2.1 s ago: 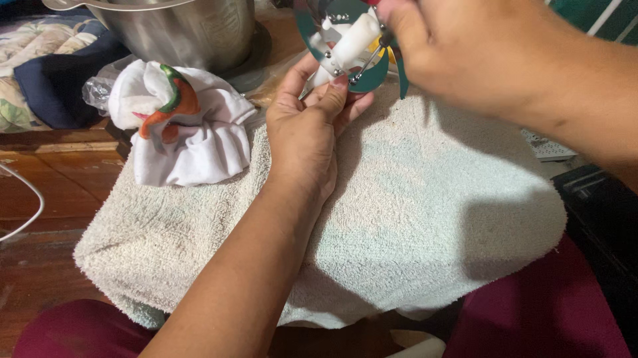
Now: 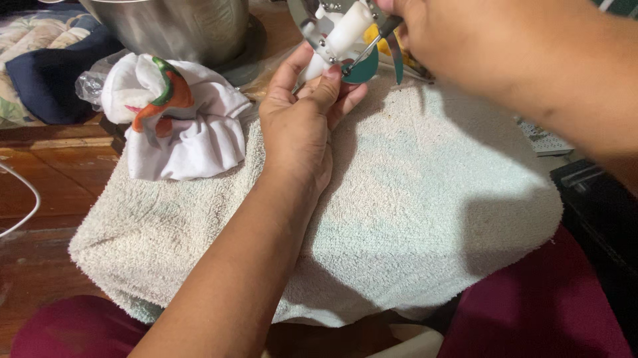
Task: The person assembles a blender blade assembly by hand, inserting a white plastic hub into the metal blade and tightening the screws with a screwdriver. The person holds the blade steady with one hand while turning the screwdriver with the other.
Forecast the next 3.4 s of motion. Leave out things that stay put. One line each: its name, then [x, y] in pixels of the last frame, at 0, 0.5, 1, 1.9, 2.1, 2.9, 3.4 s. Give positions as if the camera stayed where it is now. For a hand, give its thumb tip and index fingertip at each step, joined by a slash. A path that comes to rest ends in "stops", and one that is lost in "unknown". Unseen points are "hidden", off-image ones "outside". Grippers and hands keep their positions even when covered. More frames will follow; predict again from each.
blender blade assembly with white hub: [341, 36] [340, 35] [342, 41] [350, 42] [352, 44] [335, 44] [334, 35]
small black-handled screwdriver: hidden [382, 33] [377, 53] [371, 98] [370, 100] [395, 135] [456, 88]
curved metal blade: [364, 69] [361, 68] [356, 70] [365, 80] [366, 83] [356, 68] [362, 62]
tiny metal screw: [346, 71] [344, 69] [344, 73] hidden hidden [378, 111] [376, 110]
left hand: [335, 69]/[322, 42] [334, 70]/[320, 43] [332, 76]/[317, 45] [341, 73]/[329, 45] [342, 74]/[330, 47] [327, 79]/[314, 48] [331, 74]/[320, 47]

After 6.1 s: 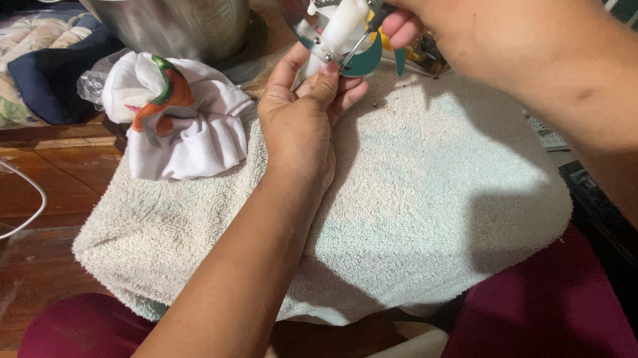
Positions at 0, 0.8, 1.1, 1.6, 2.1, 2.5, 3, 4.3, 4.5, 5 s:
blender blade assembly with white hub: [338, 32] [338, 32] [345, 34] [348, 38] [348, 41] [350, 40] [348, 43] [344, 38] [342, 35] [353, 39]
small black-handled screwdriver: [373, 28] [386, 1] [376, 12] [384, 2] outside outside outside outside [459, 16] [424, 80]
curved metal blade: [366, 61] [368, 63] [372, 63] [376, 66] [377, 67] [376, 68] [374, 69] [372, 66] [370, 64] [382, 73]
left hand: [331, 63]/[321, 40] [331, 69]/[323, 45] [335, 69]/[327, 44] [340, 69]/[335, 46] [340, 72]/[334, 48] [340, 78]/[334, 50] [340, 78]/[333, 52] [336, 74]/[327, 49] [335, 74]/[324, 43] [339, 77]/[332, 53]
right hand: outside [381, 5]/outside outside outside outside outside outside outside [483, 5]/outside [386, 92]/[397, 86]

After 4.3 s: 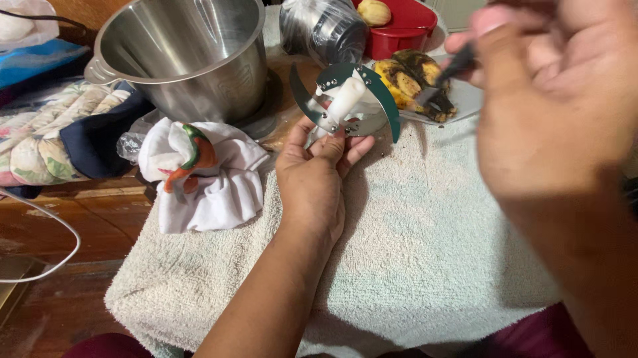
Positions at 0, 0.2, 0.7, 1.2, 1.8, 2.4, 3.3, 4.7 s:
blender blade assembly with white hub: [344, 101] [341, 99] [352, 101] [361, 105] [338, 93] [331, 96] [339, 97] [339, 94]
small black-handled screwdriver: [451, 70] [437, 98] [418, 137] [434, 135] [452, 133] [494, 188] [413, 209] [395, 219]
curved metal blade: [370, 123] [368, 122] [380, 130] [387, 130] [402, 139] [418, 163] [344, 143] [344, 144]
right hand: [483, 21]/[470, 10] [460, 83]/[442, 73] [384, 148]/[394, 142] [382, 155]/[377, 137] [410, 141]/[416, 140] [417, 158]/[408, 138] [360, 132]/[359, 146] [358, 133]/[355, 140]

